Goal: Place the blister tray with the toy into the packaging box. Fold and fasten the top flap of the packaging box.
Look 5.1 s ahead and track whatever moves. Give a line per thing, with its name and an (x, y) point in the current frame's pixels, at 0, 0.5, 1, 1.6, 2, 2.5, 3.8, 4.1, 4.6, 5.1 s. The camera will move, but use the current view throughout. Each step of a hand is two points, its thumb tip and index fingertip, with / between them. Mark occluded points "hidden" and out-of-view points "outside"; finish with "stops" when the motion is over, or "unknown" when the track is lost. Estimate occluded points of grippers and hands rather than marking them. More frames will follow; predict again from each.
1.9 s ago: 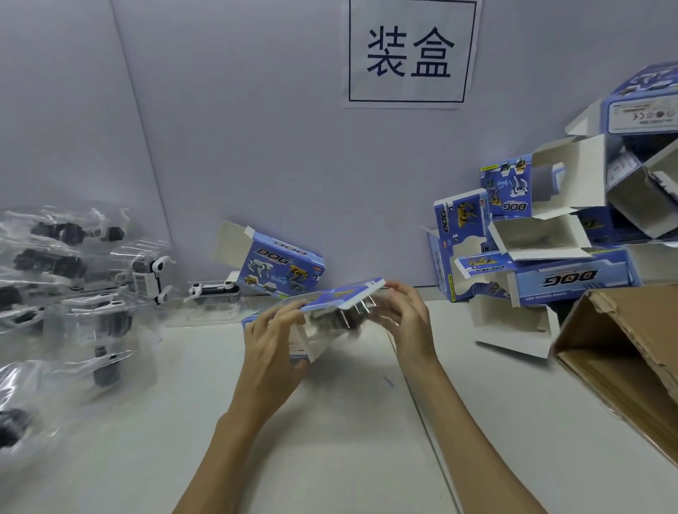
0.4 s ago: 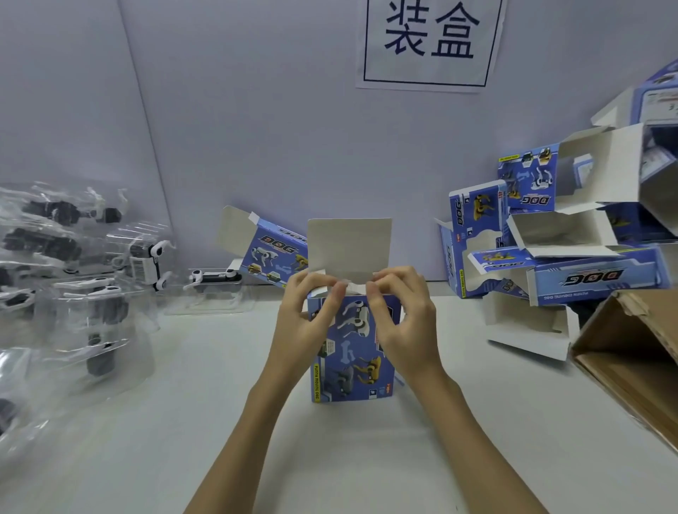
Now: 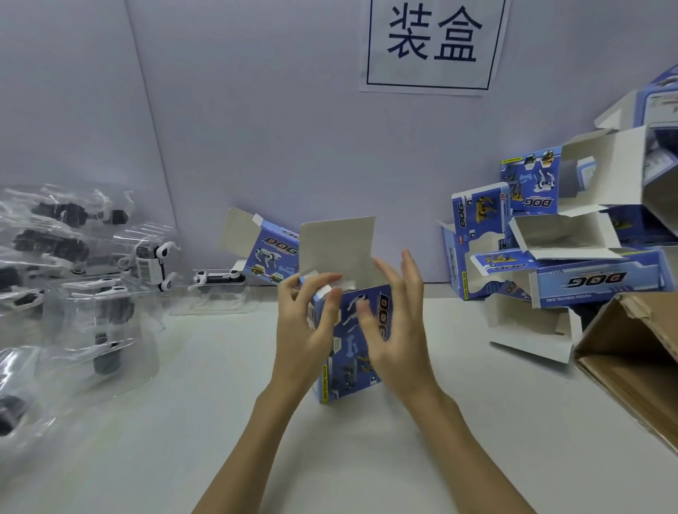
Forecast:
blue DOG toy box: (352, 341) (363, 341) (354, 345) (356, 352) (356, 353) (298, 336) (313, 338) (311, 337) (308, 332) (303, 333)
clear blister tray with toy robot dog: hidden hidden (354, 348) (355, 369) (355, 366) hidden hidden hidden hidden hidden
left hand: (329, 286)/(338, 276) (340, 308)/(288, 262) (347, 309)/(318, 268) (339, 298)/(326, 279) (336, 297)/(327, 283) (374, 353)/(347, 286) (386, 358)/(334, 288) (386, 354)/(359, 295) (378, 346)/(347, 291) (370, 345)/(344, 292)
right hand: (361, 298)/(376, 260) (389, 299)/(399, 263) (387, 287)/(385, 268) (391, 283)/(380, 285) (396, 286)/(377, 278) (374, 282)/(364, 293) (370, 305)/(365, 283) (368, 306)/(364, 280) (362, 304)/(354, 272) (365, 309)/(354, 277)

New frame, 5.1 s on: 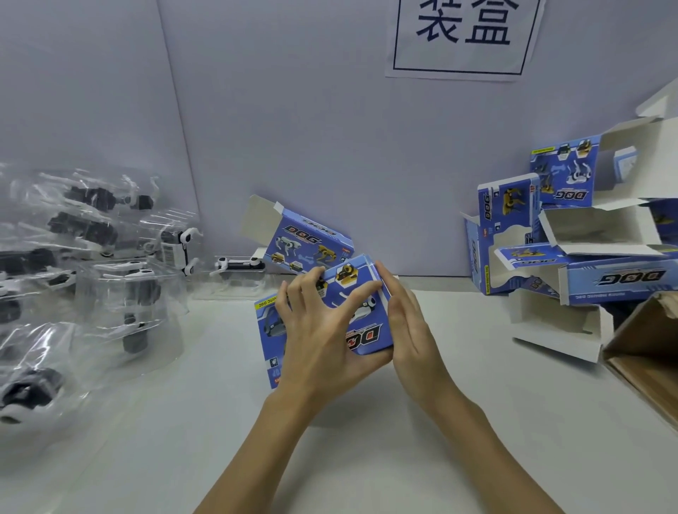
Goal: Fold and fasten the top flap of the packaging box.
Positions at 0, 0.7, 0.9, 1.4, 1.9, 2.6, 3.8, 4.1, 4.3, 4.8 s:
blue DOG toy box: (326, 320) (327, 316) (327, 316) (327, 315) (348, 313) (355, 336) (356, 299) (347, 303) (351, 300) (577, 204)
clear blister tray with toy robot dog: hidden hidden hidden hidden hidden (351, 347) (357, 295) (353, 295) (351, 295) (581, 201)
left hand: (393, 334)/(368, 280) (386, 326)/(367, 270) (384, 327)/(365, 267) (384, 323)/(363, 264) (320, 274)/(320, 245) (351, 303)/(327, 260) (314, 303)/(320, 293) (303, 337)/(310, 286) (304, 299)/(315, 290) (264, 280)/(302, 291)
right hand: (389, 299)/(378, 266) (369, 311)/(385, 267) (368, 313)/(378, 271) (371, 311)/(380, 269) (389, 293)/(398, 258) (373, 309)/(391, 277) (398, 314)/(411, 288) (391, 341)/(402, 283) (389, 320)/(402, 283) (548, 261)/(639, 265)

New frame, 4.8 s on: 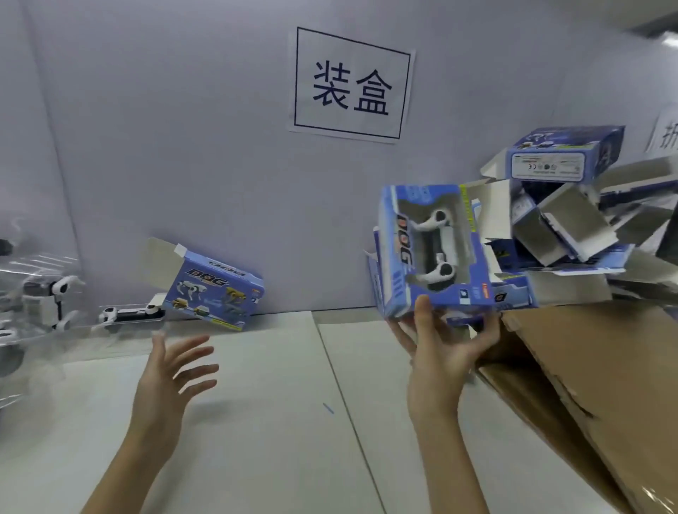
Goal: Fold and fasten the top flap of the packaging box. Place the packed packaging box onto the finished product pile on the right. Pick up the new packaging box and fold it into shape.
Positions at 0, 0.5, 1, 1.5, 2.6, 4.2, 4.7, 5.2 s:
blue DOG toy box: (214, 289) (214, 289) (204, 288) (201, 317) (224, 379) hidden hidden (197, 349)
clear blister tray with toy robot dog: outside outside outside outside outside outside outside (167, 223)
left hand: (161, 334)/(208, 341) (196, 339)/(237, 355) (219, 361)/(228, 363) (232, 337)/(219, 333) (262, 356)/(227, 313) unknown
right hand: (417, 298)/(479, 296) (370, 336)/(372, 331) (235, 305)/(252, 254) (228, 354)/(264, 313) (274, 347)/(281, 313) (89, 376)/(54, 338) outside/(18, 342) (182, 247)/(198, 219)

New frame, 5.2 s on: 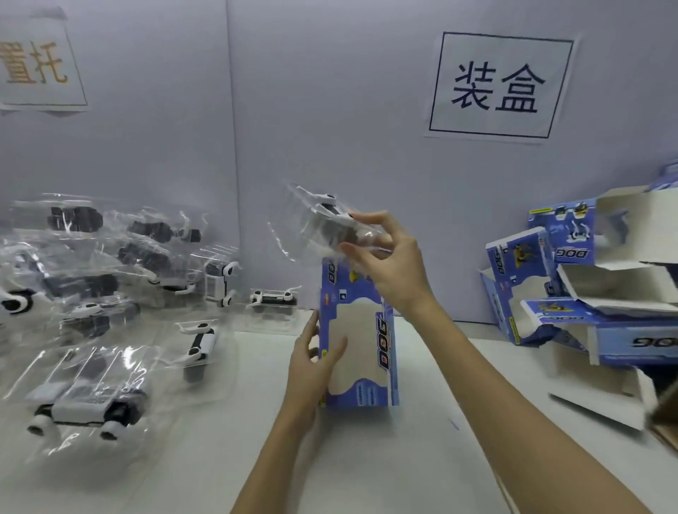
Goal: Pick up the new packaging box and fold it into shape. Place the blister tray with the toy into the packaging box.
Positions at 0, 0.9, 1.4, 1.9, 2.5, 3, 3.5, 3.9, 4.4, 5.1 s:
blue DOG toy box: (358, 339) (362, 329) (357, 333) (358, 348) (380, 370) (395, 366) (385, 336) (415, 329) (421, 373) (421, 378)
clear blister tray with toy robot dog: (332, 223) (417, 359) (432, 388) (470, 376) (397, 368) (389, 361) (378, 340) (398, 339) (417, 392) (419, 398)
left hand: (346, 332)/(322, 310) (396, 374)/(340, 302) (356, 387)/(355, 309) (341, 394)/(344, 310) (353, 399)/(362, 323) (366, 397)/(376, 323) (375, 385)/(355, 308) (429, 384)/(369, 304) (408, 334)/(382, 297) (409, 342)/(399, 315)
right hand: (341, 245)/(353, 220) (411, 353)/(431, 374) (430, 381)/(441, 363) (455, 369)/(456, 334) (460, 345)/(454, 322) (480, 323)/(442, 322) (456, 339)/(426, 332) (423, 330)/(455, 309) (439, 333)/(449, 299) (442, 330)/(446, 315)

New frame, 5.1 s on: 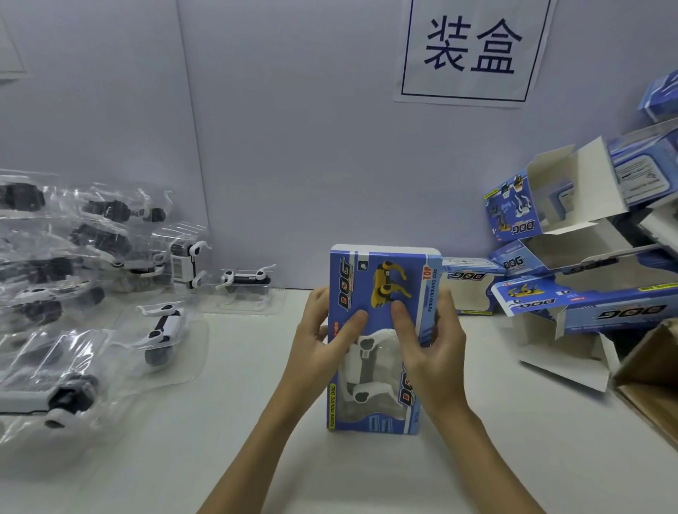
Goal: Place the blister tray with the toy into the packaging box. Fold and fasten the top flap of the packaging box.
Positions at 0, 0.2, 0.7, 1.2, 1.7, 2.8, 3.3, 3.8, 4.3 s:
blue DOG toy box: (378, 350) (379, 351) (372, 346) (360, 354) (364, 362) (365, 358) (330, 323) (333, 339) (328, 336)
clear blister tray with toy robot dog: (371, 369) (372, 372) (366, 330) (361, 296) (363, 303) hidden hidden hidden hidden
left hand: (365, 313)/(357, 286) (368, 311)/(362, 285) (338, 297)/(320, 263) (362, 322)/(334, 275) (345, 300)/(340, 300) (357, 310)/(338, 282) (379, 361)/(337, 271) (389, 377)/(359, 283) (383, 371)/(354, 280)
right hand: (399, 299)/(406, 285) (397, 300)/(404, 282) (383, 312)/(399, 281) (416, 293)/(412, 273) (392, 306)/(382, 307) (393, 307)/(402, 298) (396, 304)/(385, 277) (391, 306)/(387, 277) (377, 311)/(381, 270)

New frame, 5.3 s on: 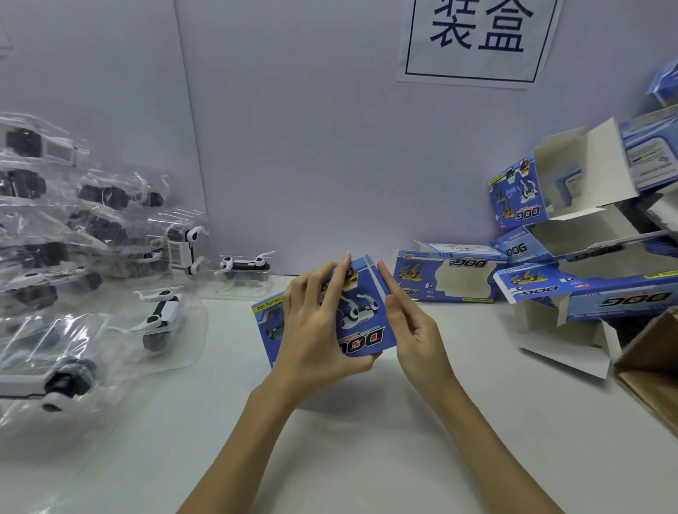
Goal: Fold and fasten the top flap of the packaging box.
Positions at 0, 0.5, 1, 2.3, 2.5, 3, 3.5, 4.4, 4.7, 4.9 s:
blue DOG toy box: (325, 315) (323, 315) (324, 317) (311, 307) (313, 308) (317, 306) (318, 307) (329, 323) (326, 321) (316, 310)
left hand: (383, 345)/(344, 257) (383, 348)/(346, 261) (384, 351)/(349, 264) (369, 338)/(364, 288) (371, 343)/(375, 295) (372, 336)/(379, 301) (371, 341)/(381, 309) (389, 352)/(374, 290) (392, 347)/(372, 288) (379, 329)/(349, 274)
right hand: (387, 297)/(379, 265) (387, 299)/(380, 266) (391, 303)/(384, 276) (383, 302)/(373, 270) (378, 299)/(369, 271) (388, 297)/(380, 272) (390, 305)/(385, 279) (373, 306)/(386, 265) (372, 308)/(383, 265) (369, 311)/(382, 272)

